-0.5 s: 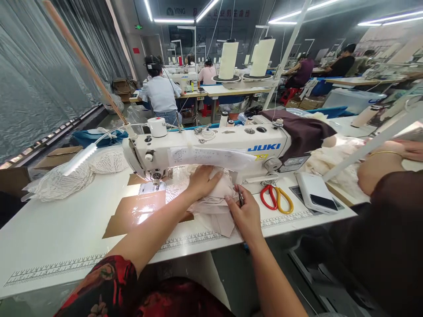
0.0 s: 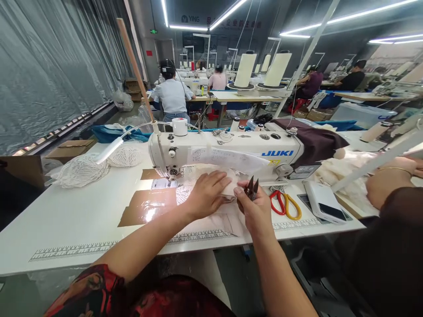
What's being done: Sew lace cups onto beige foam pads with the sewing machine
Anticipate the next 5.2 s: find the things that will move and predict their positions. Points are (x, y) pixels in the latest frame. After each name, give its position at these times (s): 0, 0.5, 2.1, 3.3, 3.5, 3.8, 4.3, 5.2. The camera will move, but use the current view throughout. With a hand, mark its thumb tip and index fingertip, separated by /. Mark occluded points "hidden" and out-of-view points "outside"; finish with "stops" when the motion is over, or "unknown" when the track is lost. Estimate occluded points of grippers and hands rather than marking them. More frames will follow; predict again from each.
dark metal thread snips: (251, 190) (191, 210) (183, 218) stops
lace cup with beige foam pad: hidden (155, 225) (86, 212) stops
lace cup with beige foam pad: hidden hidden (153, 214) (136, 241) (145, 227) (139, 231) (135, 235) (124, 232)
left hand: (227, 197)/(232, 181) (153, 210)/(155, 198) (109, 235)/(114, 200) (136, 223)/(152, 221) (131, 210)/(137, 216) (130, 227)/(137, 229) (128, 208)/(127, 223) (115, 241)/(127, 206)
right hand: (236, 188)/(237, 183) (195, 222)/(187, 214) (141, 239)/(144, 243) (139, 240)/(134, 238) (157, 223)/(164, 201) (149, 222)/(144, 228) (149, 218)/(150, 230) (130, 227)/(135, 228)

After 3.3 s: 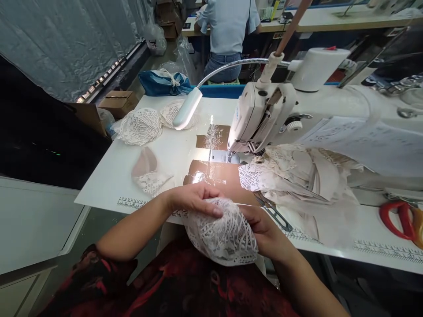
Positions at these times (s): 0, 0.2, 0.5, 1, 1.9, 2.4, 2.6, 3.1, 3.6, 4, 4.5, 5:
lace cup with beige foam pad: (222, 232) (221, 212) (222, 220) (216, 221) (204, 217) (204, 217) (207, 216) (207, 210) (206, 165) (210, 171) (212, 162) (210, 158)
left hand: (222, 214)/(230, 208) (209, 192)/(211, 197) (218, 218)/(220, 217) (208, 190)/(202, 203) (200, 226)/(203, 185) (211, 207)/(210, 206) (213, 202)/(208, 206) (214, 186)/(209, 190) (222, 170)/(223, 175) (227, 171)/(229, 173) (227, 164)/(231, 161) (225, 161)/(229, 156)
right hand: (227, 233)/(217, 226) (234, 209)/(236, 182) (231, 211)/(222, 214) (231, 206)/(227, 215) (212, 213)/(215, 213) (212, 202)/(218, 211) (213, 199)/(215, 200) (222, 188)/(222, 192) (242, 172)/(231, 172) (238, 177)/(229, 180) (238, 173)/(227, 168) (240, 175)/(228, 172)

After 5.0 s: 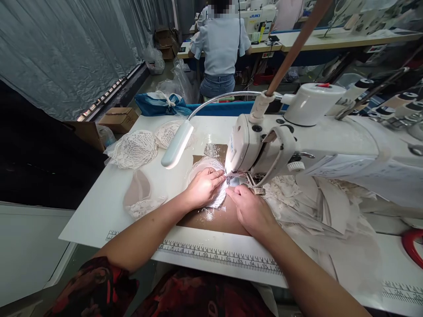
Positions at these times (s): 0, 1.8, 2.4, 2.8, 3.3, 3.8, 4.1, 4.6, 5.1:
lace cup with beige foam pad: (208, 182) (137, 191) stops
lace cup with beige foam pad: hidden hidden (197, 299) (206, 281) (211, 303) (230, 312) (207, 308) (205, 264) (206, 257)
left hand: (223, 186)/(227, 178) (165, 230)/(164, 201) outside/(205, 246) (183, 283)/(191, 265) (162, 266)/(195, 257) (177, 307)/(175, 297) (207, 306)/(206, 267) (206, 258)/(205, 249) (210, 241)/(208, 238)

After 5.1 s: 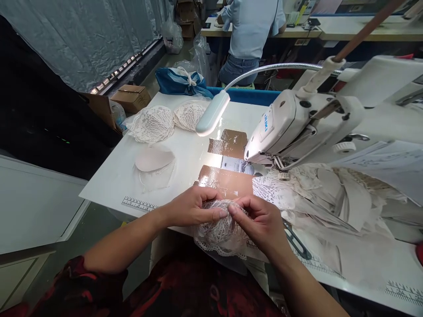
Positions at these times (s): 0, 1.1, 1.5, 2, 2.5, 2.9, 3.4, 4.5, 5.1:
lace cup with beige foam pad: (221, 229) (199, 185) (221, 172) (224, 173) (224, 167) (225, 164) (219, 189) (228, 200) (226, 193)
left hand: (228, 214)/(224, 213) (195, 158)/(190, 168) (233, 182)/(232, 187) (242, 181)/(243, 182) (243, 174)/(244, 175) (240, 171)/(244, 166) (226, 188)/(237, 187) (235, 188)/(237, 186) (231, 182)/(242, 172)
right hand: (230, 206)/(233, 213) (250, 194)/(245, 191) (255, 186)/(243, 185) (254, 190)/(241, 184) (254, 186)/(241, 174) (257, 189)/(241, 177) (249, 190)/(236, 184) (255, 194)/(244, 191) (257, 188)/(244, 178)

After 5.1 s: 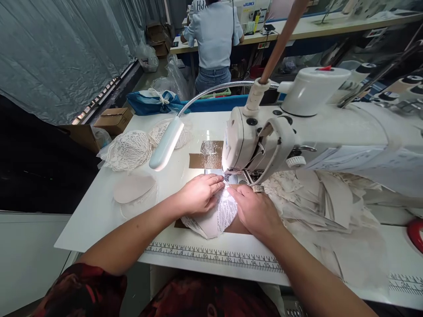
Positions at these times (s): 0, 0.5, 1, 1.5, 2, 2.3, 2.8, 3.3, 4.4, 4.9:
lace cup with beige foam pad: (213, 210) (210, 201) (203, 198) (203, 201) (202, 199) (203, 199) (202, 199) (202, 199) (203, 176) (202, 173)
left hand: (216, 197)/(225, 184) (219, 205)/(219, 197) (217, 202)/(213, 204) (211, 198)/(210, 202) (218, 213)/(226, 209) (217, 211)/(226, 208) (218, 212)/(228, 207) (215, 209)/(225, 200) (213, 189)/(226, 185) (212, 185)/(224, 178)
right hand: (242, 198)/(229, 190) (243, 200)/(231, 193) (240, 202)/(231, 201) (237, 210)/(225, 208) (243, 215)/(233, 217) (244, 215)/(232, 216) (243, 210)/(233, 211) (242, 211)/(232, 211) (240, 197)/(226, 186) (240, 197)/(226, 187)

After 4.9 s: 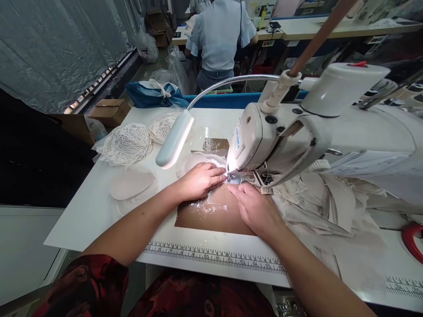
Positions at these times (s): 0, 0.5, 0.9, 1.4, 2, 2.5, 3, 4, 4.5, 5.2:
lace cup with beige foam pad: (204, 171) (212, 203) (209, 199) (209, 198) (208, 189) (208, 183) (206, 179) stops
left hand: (214, 184)/(227, 178) (222, 201)/(215, 198) (213, 194)/(211, 195) (218, 200)/(228, 190) (218, 197)/(230, 188) (221, 193)/(230, 186) (221, 196)/(227, 187) (221, 199)/(227, 193) (223, 200)/(228, 191) (221, 200)/(225, 196)
right hand: (243, 197)/(228, 186) (244, 196)/(231, 192) (245, 198)/(233, 192) (241, 199)/(229, 191) (241, 195)/(228, 186) (240, 196)/(228, 187) (240, 194)/(229, 185) (242, 202)/(226, 197) (242, 198)/(228, 190) (242, 200)/(226, 194)

